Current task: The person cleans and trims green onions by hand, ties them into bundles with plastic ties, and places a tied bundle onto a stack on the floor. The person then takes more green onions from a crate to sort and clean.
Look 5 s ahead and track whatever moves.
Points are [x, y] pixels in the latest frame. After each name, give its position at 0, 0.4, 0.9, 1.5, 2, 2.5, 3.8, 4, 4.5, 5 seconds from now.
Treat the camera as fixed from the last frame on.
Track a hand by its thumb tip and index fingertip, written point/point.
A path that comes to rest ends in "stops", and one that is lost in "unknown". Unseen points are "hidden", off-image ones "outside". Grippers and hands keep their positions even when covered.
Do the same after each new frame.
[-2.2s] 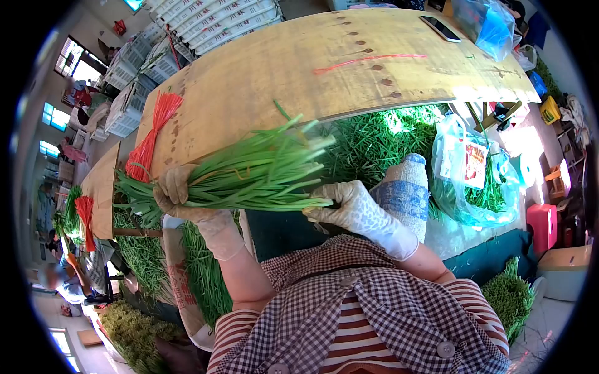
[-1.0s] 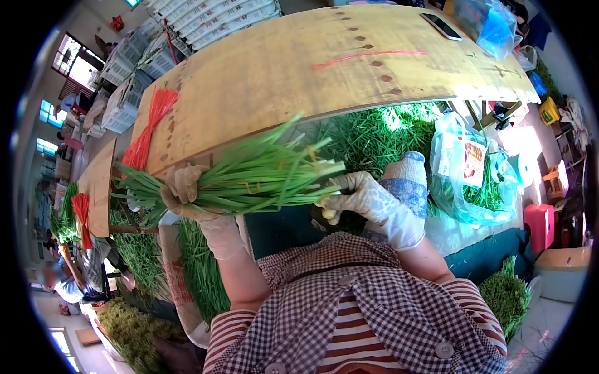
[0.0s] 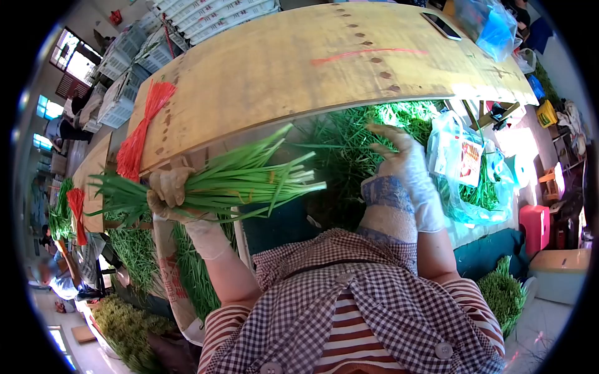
bunch of green onions: [225, 185] [220, 180] [237, 175] [236, 174] [252, 170] [245, 166] [247, 167] [247, 165] [238, 173] [250, 172]
left hand: [152, 191]/[161, 197] [155, 183]/[165, 191] [181, 162]/[186, 174] [156, 187]/[167, 191] [185, 147]/[193, 157] [167, 154]/[178, 163] [168, 169]/[179, 182] [168, 168]/[181, 182] [161, 176]/[170, 186] [167, 180]/[179, 186]
right hand: [373, 151]/[371, 131] [356, 141]/[358, 133] [322, 185]/[309, 176] [336, 178]/[332, 155] [327, 177]/[323, 166] [373, 144]/[372, 131] [319, 157]/[318, 155] [318, 151]/[319, 150] [375, 146]/[370, 141] [344, 160]/[337, 159]

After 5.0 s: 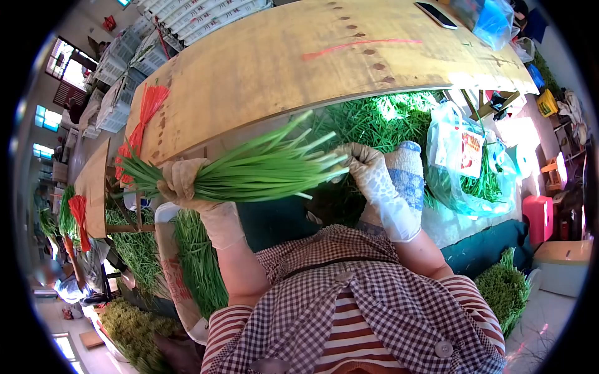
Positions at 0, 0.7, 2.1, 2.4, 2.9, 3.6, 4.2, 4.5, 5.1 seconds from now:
bunch of green onions: [241, 173] [240, 194] [223, 198] [228, 196] [231, 194] [234, 167] [244, 167] [246, 167] [229, 158]
left hand: [160, 185]/[173, 190] [152, 191]/[162, 198] [139, 199]/[153, 207] [143, 200]/[155, 206] [145, 193]/[160, 201] [155, 176]/[165, 187] [170, 161]/[174, 177] [172, 160]/[176, 174] [158, 165]/[167, 174]
right hand: [337, 157]/[330, 156] [322, 164]/[315, 145] [383, 127]/[373, 123] [341, 169]/[332, 160] [303, 182]/[296, 172] [339, 146]/[334, 136] [314, 139]/[312, 124] [307, 149]/[303, 136] [341, 152]/[339, 149]

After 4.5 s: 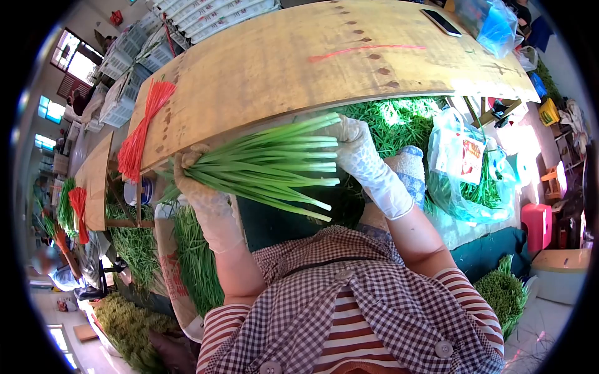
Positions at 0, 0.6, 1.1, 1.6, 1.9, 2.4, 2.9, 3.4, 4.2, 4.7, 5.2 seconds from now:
bunch of green onions: [251, 164] [234, 154] [234, 152] [231, 157] [225, 159] [219, 165] [187, 163] [188, 126] [213, 92] [216, 114] [198, 66]
left hand: [178, 154]/[181, 167] [164, 158]/[172, 167] [164, 159]/[173, 166] [166, 157]/[175, 166] [161, 158]/[171, 167] [164, 151]/[176, 164] [121, 166]/[134, 179] [133, 71]/[142, 68] [221, 129]/[228, 129] [245, 129]/[253, 123] [235, 88]/[234, 70]
right hand: [312, 147]/[309, 135] [344, 152]/[343, 150] [306, 178]/[305, 170] [302, 188]/[300, 189] [296, 195]/[298, 186] [311, 216]/[314, 208] [397, 194]/[399, 187] [218, 181]/[216, 158] [244, 118]/[259, 92] [262, 142]/[266, 126] [210, 84]/[226, 47]

